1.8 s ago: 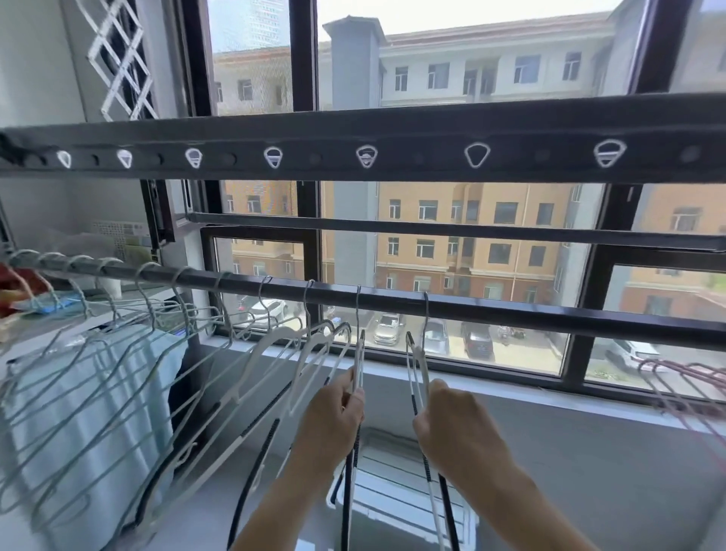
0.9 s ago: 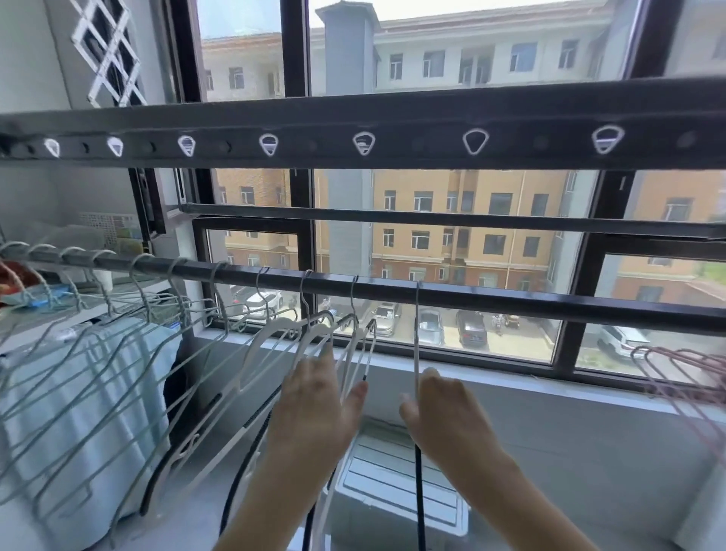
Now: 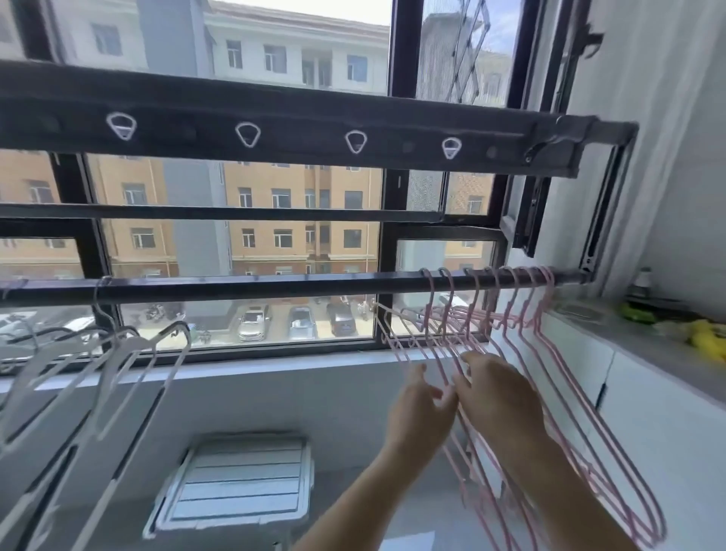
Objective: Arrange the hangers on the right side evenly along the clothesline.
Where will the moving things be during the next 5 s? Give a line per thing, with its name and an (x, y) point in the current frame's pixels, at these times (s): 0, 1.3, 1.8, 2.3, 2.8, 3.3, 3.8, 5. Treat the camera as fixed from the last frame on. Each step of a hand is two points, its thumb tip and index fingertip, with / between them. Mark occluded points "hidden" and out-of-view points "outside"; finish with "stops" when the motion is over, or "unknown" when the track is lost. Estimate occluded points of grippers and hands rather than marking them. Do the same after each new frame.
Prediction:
pink wire hanger: (448, 415) (224, 418) (194, 426) (188, 429) (201, 431) (177, 440) stops
pink wire hanger: (476, 415) (291, 403) (272, 409) (267, 412) (266, 417) (259, 435) stops
pink wire hanger: (505, 415) (505, 415) (505, 415) (505, 415) (505, 415) (505, 415) (497, 412) (329, 441)
pink wire hanger: hidden hidden hidden hidden hidden (522, 410) (539, 412) (394, 435)
left hand: (457, 381)/(433, 369) (215, 370)/(239, 388) (183, 380)/(207, 393) (186, 379)/(204, 386) (200, 385)/(188, 374) (407, 412)/(373, 350) (495, 375)/(473, 362) (334, 376)/(339, 382)
right hand: (459, 359)/(463, 353) (284, 366)/(282, 369) (255, 370)/(262, 369) (254, 373)/(258, 369) (239, 376)/(260, 355) (373, 372)/(387, 348) (510, 364)/(510, 363) (392, 377)/(392, 373)

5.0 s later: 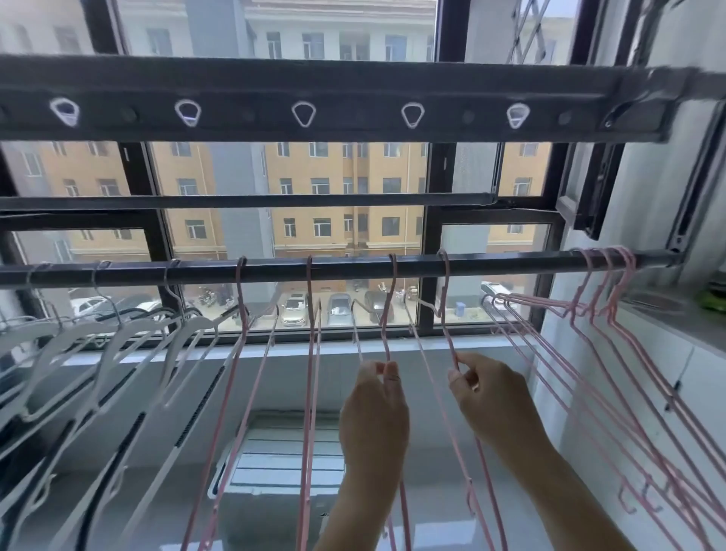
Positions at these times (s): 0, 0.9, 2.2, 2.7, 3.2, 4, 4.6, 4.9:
pink wire hanger: (388, 420) (381, 416) (423, 406) stops
pink wire hanger: (456, 418) (463, 403) (454, 402) stops
pink wire hanger: (607, 409) (607, 409) (607, 409) (608, 388) (569, 392) (510, 390) (557, 391) (574, 393)
pink wire hanger: (635, 409) (635, 409) (635, 409) (638, 388) (603, 392) (548, 389) (570, 393) (577, 397)
left hand: (391, 357)/(396, 364) (380, 360)/(383, 358) (633, 373)/(587, 325) (635, 360)/(597, 332) (566, 360)/(551, 330) (490, 371)/(477, 337) (516, 373)/(501, 338) (526, 371)/(500, 339)
right hand: (450, 361)/(448, 357) (438, 360)/(461, 388) (562, 372)/(527, 345) (629, 369)/(624, 341) (586, 351)/(582, 346) (535, 364)/(532, 359) (553, 363)/(554, 364) (549, 363)/(545, 349)

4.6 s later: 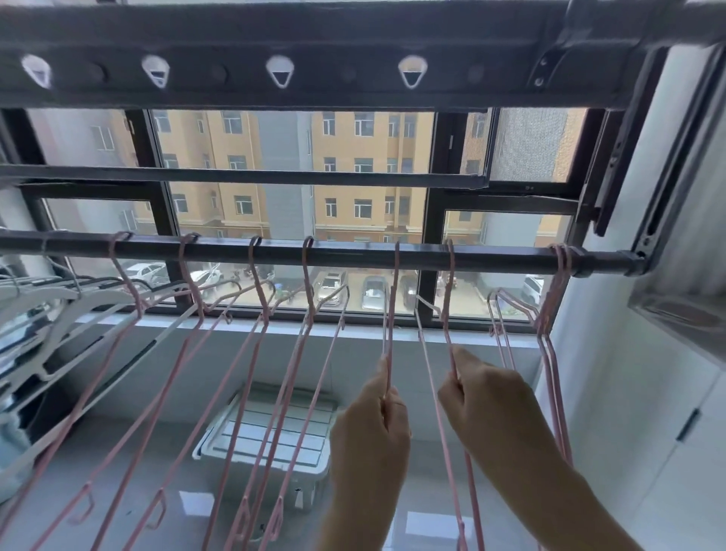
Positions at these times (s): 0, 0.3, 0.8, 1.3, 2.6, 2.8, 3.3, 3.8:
pink wire hanger: (386, 418) (389, 425) (438, 433) (438, 433) (376, 422) (369, 421) (346, 422) (349, 423)
pink wire hanger: (449, 418) (449, 424) (447, 429) (434, 425) (427, 418) (427, 418) (417, 412) (415, 412)
pink wire hanger: (538, 409) (538, 409) (536, 433) (496, 428) (486, 420) (472, 415) stops
pink wire hanger: (550, 409) (550, 409) (555, 436) (551, 423) stops
left hand: (393, 386)/(387, 343) (401, 386)/(384, 345) (479, 385)/(439, 339) (445, 390)/(433, 334) (366, 347)/(369, 369) (364, 347)/(365, 360) (352, 345)/(352, 361) (359, 347)/(360, 364)
right hand: (443, 380)/(445, 381) (429, 380)/(439, 362) (517, 396)/(532, 355) (492, 391)/(498, 352) (469, 372)/(477, 323) (459, 352)/(478, 318) (413, 276)/(436, 241) (412, 275)/(424, 233)

